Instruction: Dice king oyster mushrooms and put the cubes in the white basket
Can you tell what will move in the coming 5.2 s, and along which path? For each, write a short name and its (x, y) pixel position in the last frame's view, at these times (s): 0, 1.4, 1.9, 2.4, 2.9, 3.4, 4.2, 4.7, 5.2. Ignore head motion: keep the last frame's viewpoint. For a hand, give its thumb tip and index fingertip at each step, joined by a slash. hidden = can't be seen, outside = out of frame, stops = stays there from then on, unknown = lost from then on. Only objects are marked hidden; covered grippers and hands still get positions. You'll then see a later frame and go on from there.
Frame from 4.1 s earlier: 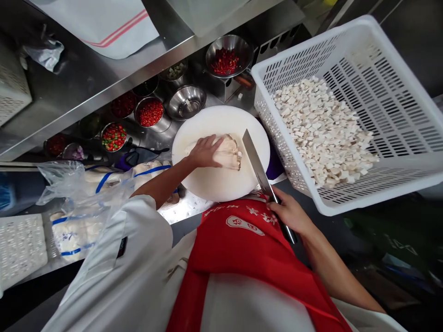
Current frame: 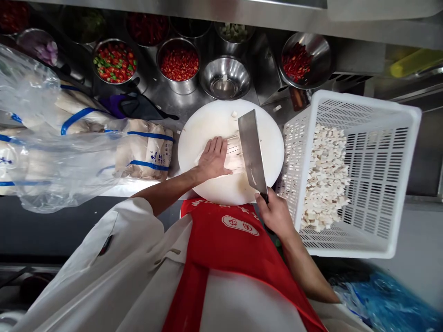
steel cleaver with black handle: (253, 155) (247, 147) (235, 145) (230, 150) (232, 162) (233, 150) (226, 155) (227, 170) (224, 162)
left hand: (232, 172)/(226, 141) (227, 176)/(220, 145) (226, 175)/(220, 146) (223, 174)/(217, 147) (219, 175)/(213, 149) (219, 176)/(214, 149) (219, 172)/(218, 164) (216, 170)/(215, 164) (213, 172)/(211, 166)
right hand: (258, 194)/(256, 193) (250, 188)/(250, 187) (239, 178)/(239, 176) (240, 185)/(241, 183) (242, 199)/(242, 193) (239, 188)/(239, 181) (234, 188)/(235, 183) (237, 208)/(235, 199) (234, 202)/(234, 191)

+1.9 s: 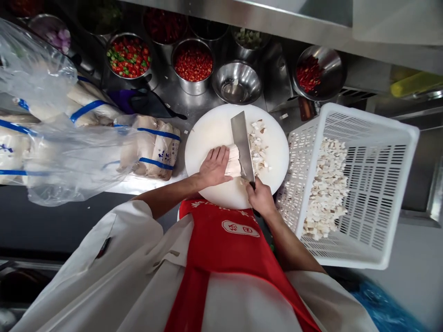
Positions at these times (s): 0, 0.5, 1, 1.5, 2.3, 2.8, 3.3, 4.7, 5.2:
steel cleaver with black handle: (243, 149) (238, 155) (240, 166) (242, 154) (233, 159) (234, 174) (232, 166) (222, 171) (220, 163)
cut king oyster mushroom pieces: (233, 160) (234, 158) (239, 156) (238, 158) (242, 155) (242, 156) (243, 155) (239, 155) (241, 153)
left hand: (231, 178)/(228, 149) (228, 178)/(225, 151) (224, 178)/(221, 152) (224, 179)/(222, 152) (224, 175)/(224, 167) (222, 173)/(221, 167) (220, 175)/(217, 168) (212, 176)/(211, 173) (210, 178)/(209, 175)
right hand: (245, 182)/(245, 181) (246, 190)/(245, 188) (248, 204)/(247, 198) (245, 193)/(245, 186) (239, 193)/(239, 187) (242, 212)/(240, 204) (240, 206)/(239, 196) (232, 212)/(231, 204) (226, 201)/(226, 191)

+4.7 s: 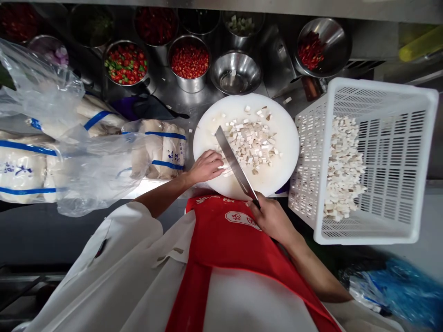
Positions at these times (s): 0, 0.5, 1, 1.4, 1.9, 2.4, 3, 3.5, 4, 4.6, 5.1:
steel cleaver with black handle: (234, 163) (230, 155) (222, 155) (222, 164) (238, 158) (233, 170) (275, 204) (269, 206) (242, 186) (241, 190) (371, 197)
cut king oyster mushroom pieces: (248, 145) (249, 143) (247, 144) (246, 145) (252, 143) (255, 139) (244, 142) (244, 142) (248, 144) (253, 151) (435, 172)
left hand: (225, 170)/(222, 167) (222, 172)/(221, 169) (221, 171)/(222, 171) (219, 173)/(220, 173) (221, 169)/(222, 166) (259, 173)/(266, 150) (203, 115)/(202, 110) (194, 118)/(190, 114) (244, 171)/(240, 150) (250, 169)/(247, 155) (395, 172)/(403, 154)
right hand: (251, 202)/(248, 194) (243, 193)/(241, 183) (235, 189)/(234, 182) (238, 198)/(236, 193) (248, 209)/(243, 183) (244, 214)/(234, 192) (271, 259)/(272, 236) (265, 232)/(260, 236) (236, 205)/(239, 206) (237, 212)/(240, 210) (349, 220)/(348, 217)

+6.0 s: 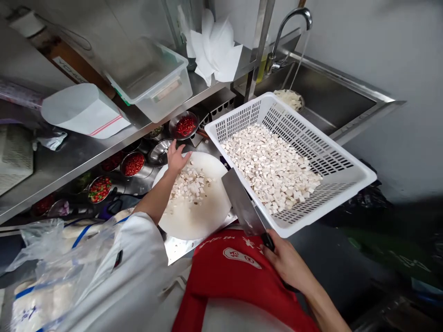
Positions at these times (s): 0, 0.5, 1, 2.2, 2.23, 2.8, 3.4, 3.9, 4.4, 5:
steel cleaver with black handle: (243, 203) (233, 201) (225, 187) (195, 177) (198, 173) (278, 123) (292, 137) (222, 200) (189, 203) (230, 170)
cut king oyster mushroom pieces: (188, 185) (177, 186) (185, 185) (191, 171) (195, 167) (173, 190) (173, 190) (174, 198) (178, 198) (220, 163)
left hand: (189, 152)/(185, 146) (185, 149)/(180, 142) (189, 168)/(188, 160) (187, 144)/(190, 149) (191, 140)/(194, 145) (288, 129)/(289, 121) (235, 136)/(236, 136) (167, 195)/(165, 186) (190, 195)/(184, 188) (227, 156)/(221, 148)
right hand: (261, 244)/(259, 235) (242, 238)/(244, 235) (230, 216)/(235, 215) (198, 203)/(204, 196) (202, 200)/(207, 193) (273, 154)/(278, 148) (276, 182)/(288, 178) (230, 226)/(239, 231) (190, 231)/(200, 228) (232, 205)/(240, 201)

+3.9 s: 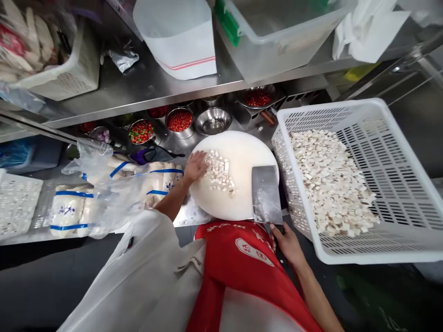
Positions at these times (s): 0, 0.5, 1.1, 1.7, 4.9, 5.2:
steel cleaver with black handle: (267, 196) (230, 183) (310, 172) (389, 185) (242, 171) (242, 171)
cut king oyster mushroom pieces: (218, 172) (223, 174) (310, 161) hidden hidden hidden
whole king oyster mushroom: hidden hidden hidden hidden (116, 212) (108, 223)
left hand: (209, 166)/(208, 156) (232, 176)/(228, 166) (319, 157)/(315, 144) (356, 153)/(347, 153) (111, 199)/(116, 202) (100, 250)/(113, 229)
right hand: (269, 225)/(275, 233) (224, 210)/(232, 211) (298, 211)/(304, 210) (394, 223)/(398, 222) (241, 203)/(247, 205) (243, 203)/(248, 205)

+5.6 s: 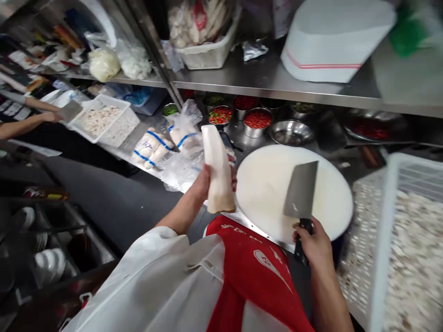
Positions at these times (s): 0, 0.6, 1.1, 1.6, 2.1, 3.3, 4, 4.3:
steel cleaver with black handle: (302, 191) (320, 194) (304, 197) (317, 195) (338, 202) (297, 195) (292, 192) (290, 196)
whole king oyster mushroom: (217, 169) (285, 192) (288, 191) (301, 192) (282, 187) (280, 191) stops
left hand: (208, 162)/(233, 160) (278, 206)/(289, 192) (285, 201)/(287, 189) (299, 200)/(306, 190) (289, 190)/(278, 184) (279, 202)/(279, 192) (275, 202)/(272, 191) (273, 203)/(272, 192)
right hand: (295, 226)/(298, 220) (320, 240)/(322, 221) (317, 234)/(307, 227) (325, 235)/(312, 230) (337, 240)/(322, 239) (311, 243)/(301, 232) (304, 240)/(294, 230) (307, 245)/(296, 235)

